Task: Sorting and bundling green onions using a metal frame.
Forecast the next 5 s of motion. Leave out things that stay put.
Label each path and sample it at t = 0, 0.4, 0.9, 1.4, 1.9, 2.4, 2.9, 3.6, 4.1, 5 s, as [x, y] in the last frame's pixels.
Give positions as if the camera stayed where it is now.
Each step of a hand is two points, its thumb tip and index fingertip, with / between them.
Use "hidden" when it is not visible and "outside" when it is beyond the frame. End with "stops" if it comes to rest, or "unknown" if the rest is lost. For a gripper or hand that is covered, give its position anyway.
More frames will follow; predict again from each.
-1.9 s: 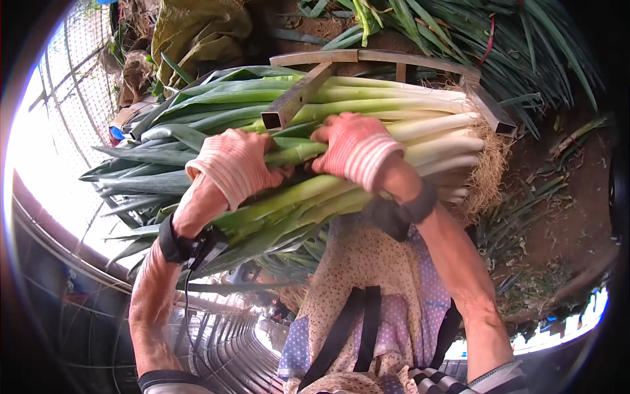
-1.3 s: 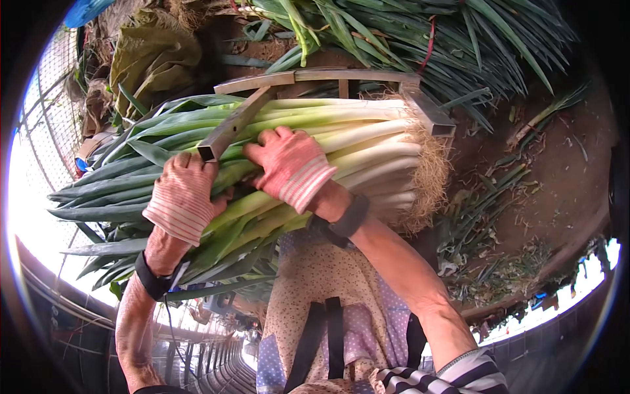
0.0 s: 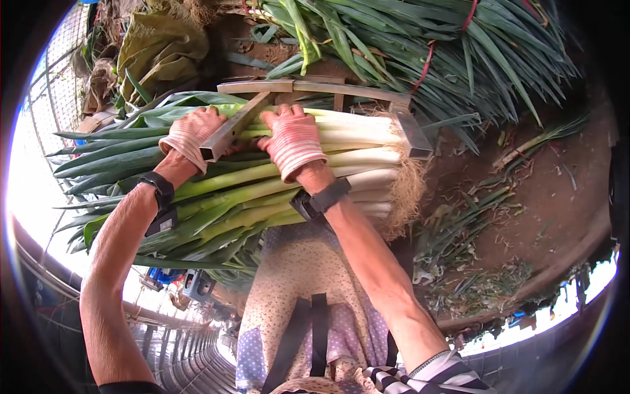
bunch of peeled green onions: [241, 169] [244, 167] [248, 169] [245, 173] [237, 171] [221, 174] [229, 174] [242, 171] [241, 172] [239, 182]
left hand: [229, 148]/[214, 130] [231, 147]/[216, 130] [236, 146]/[218, 126] [238, 145]/[221, 126] [223, 147]/[216, 121] [189, 192]/[184, 168] [186, 165]/[189, 141] [225, 202]/[217, 173] [258, 169]/[244, 181] [263, 154]/[245, 165]
right hand: [264, 141]/[271, 120] [351, 141]/[353, 126] [351, 138]/[352, 128] [348, 173]/[345, 149] [347, 151]/[341, 141] [352, 151]/[345, 133] [349, 153]/[344, 136] [344, 148]/[340, 137] [336, 158]/[337, 135] [350, 176]/[351, 157]

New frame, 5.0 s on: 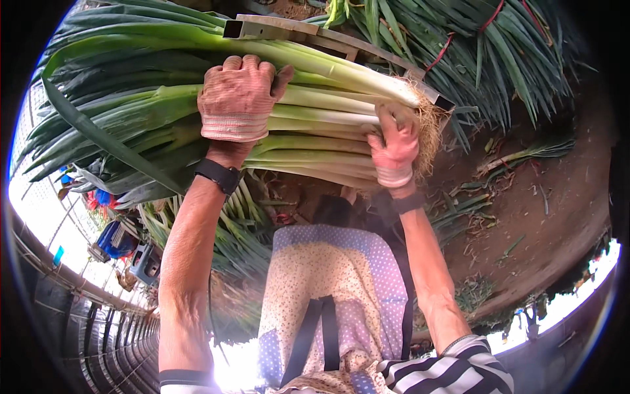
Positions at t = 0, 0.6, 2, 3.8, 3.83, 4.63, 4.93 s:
bunch of peeled green onions: [241, 103] [245, 101] [246, 93] [244, 89] [244, 89] [242, 75] [231, 99]
left hand: [288, 71]/[259, 80] [291, 85]/[280, 84] [314, 76]/[292, 84] [283, 113]/[279, 107] [283, 113]/[278, 108] [295, 118]/[296, 100] [219, 16]/outside
right hand: [366, 131]/[374, 109] [376, 137]/[377, 121] [420, 120]/[431, 104] [362, 82]/[350, 78] [362, 83]/[350, 78] [348, 51]/[348, 49] [325, 70]/[325, 69]

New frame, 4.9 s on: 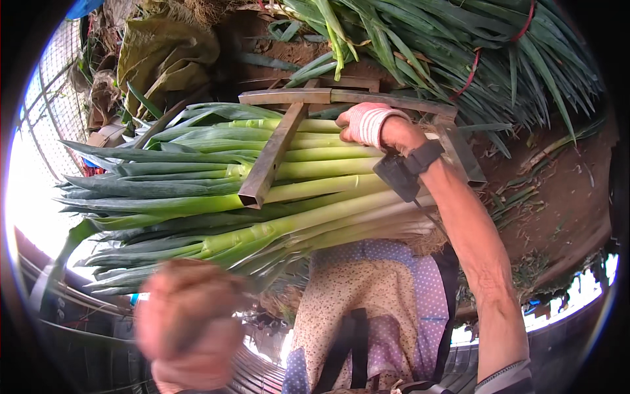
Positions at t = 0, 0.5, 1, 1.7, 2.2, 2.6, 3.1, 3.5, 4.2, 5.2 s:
bunch of peeled green onions: [268, 192] [271, 189] [273, 193] [277, 192] [280, 190] [278, 193] stops
left hand: [247, 312]/[240, 279] [243, 137]/[245, 119] [250, 144]/[252, 136] [247, 144]/[249, 138] [251, 134]/[255, 126] [255, 129]/[255, 124] [256, 126]/[255, 121] [260, 127]/[259, 118] [232, 194]/[242, 157] [246, 161]/[250, 151]
right hand: [345, 136]/[345, 127] [343, 138]/[341, 131] [324, 147]/[324, 135] [327, 144]/[328, 136] [335, 129]/[336, 123] [373, 135]/[379, 123] [353, 180]/[354, 142] [329, 176]/[327, 158] [328, 170]/[324, 151] [325, 163]/[320, 144]

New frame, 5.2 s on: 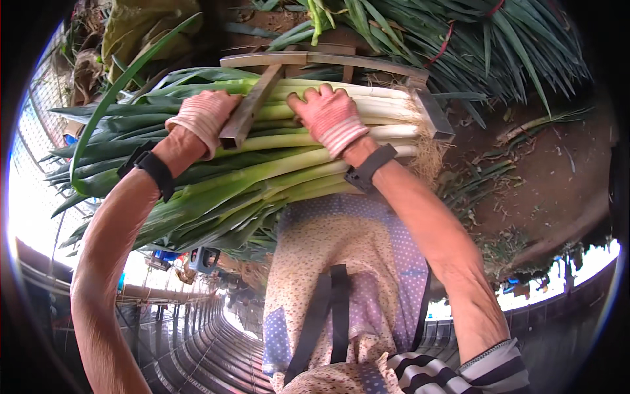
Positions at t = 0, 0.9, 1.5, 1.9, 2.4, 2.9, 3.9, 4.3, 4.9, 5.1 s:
bunch of peeled green onions: [256, 148] [259, 146] [260, 148] [260, 150] [257, 149] [255, 149] [240, 150] [251, 150] [257, 149] [258, 149]
left hand: [227, 115]/[231, 107] [231, 105]/[234, 101] [233, 111]/[236, 107] [231, 112]/[234, 108] [231, 110]/[235, 105] [232, 103]/[232, 102] [258, 147]/[250, 149] [274, 127]/[261, 136] [297, 141]/[266, 132] [296, 145]/[260, 133]
right hand: [301, 117]/[296, 100] [383, 113]/[382, 101] [391, 93]/[379, 84] [392, 103]/[384, 94] [392, 88]/[389, 68] [376, 160]/[374, 143] [360, 150]/[359, 138] [386, 142]/[390, 131] [388, 144]/[385, 136] [383, 146]/[384, 137]

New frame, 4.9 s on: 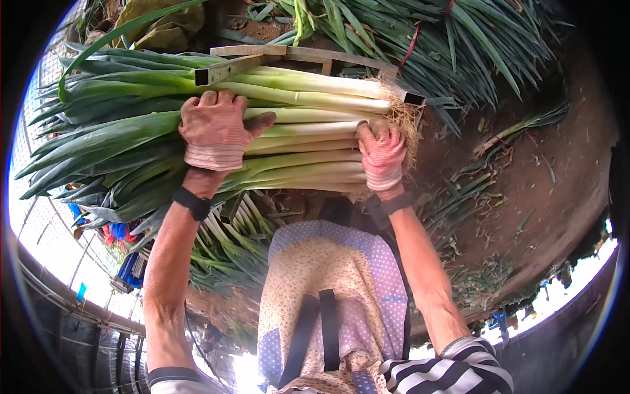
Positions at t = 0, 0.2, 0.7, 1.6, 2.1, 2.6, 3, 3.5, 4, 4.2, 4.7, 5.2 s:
bunch of peeled green onions: [226, 126] [227, 125] [238, 126] [235, 123] [228, 127] [225, 125] [227, 125] [218, 125] [212, 126] [214, 122] [212, 125] [202, 129]
left hand: [269, 115]/[239, 105] [268, 121]/[233, 106] [260, 118]/[230, 113] [267, 116]/[235, 110] [237, 107]/[223, 110] [236, 102]/[222, 102] [236, 103]/[223, 105] [238, 108]/[226, 112] [235, 115]/[227, 116] [234, 112]/[225, 110] [197, 102]/[195, 88] [203, 111]/[196, 103]
right hand: [363, 139]/[360, 127] [358, 141]/[359, 128] [360, 141]/[362, 131] [354, 135]/[369, 118] [360, 133]/[355, 109] [367, 123]/[366, 118] [362, 126]/[366, 120] [358, 130]/[367, 115] [342, 124]/[353, 103] [340, 121]/[353, 104] [347, 122]/[355, 101] [351, 126]/[359, 102]

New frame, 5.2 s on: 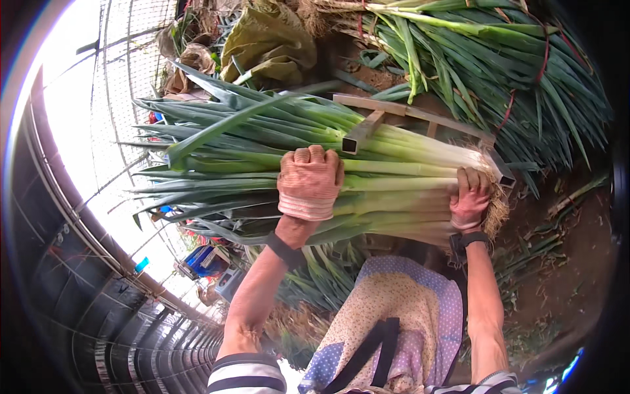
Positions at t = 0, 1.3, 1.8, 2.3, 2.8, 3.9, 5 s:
bunch of peeled green onions: [330, 175] [331, 173] [329, 170] [331, 170] [327, 172] [372, 176] [362, 182]
left hand: [337, 164]/[331, 156] [201, 147]/[196, 147] [220, 109]/[209, 87] [257, 100]/[251, 101] [231, 130]/[229, 121] [229, 158]/[218, 131] [402, 171]/[393, 173]
right hand: [450, 189]/[460, 168] [446, 187]/[457, 169] [449, 189]/[460, 171] [449, 189]/[460, 170] [450, 192]/[461, 170] [434, 190]/[442, 173] [459, 186]/[459, 181]

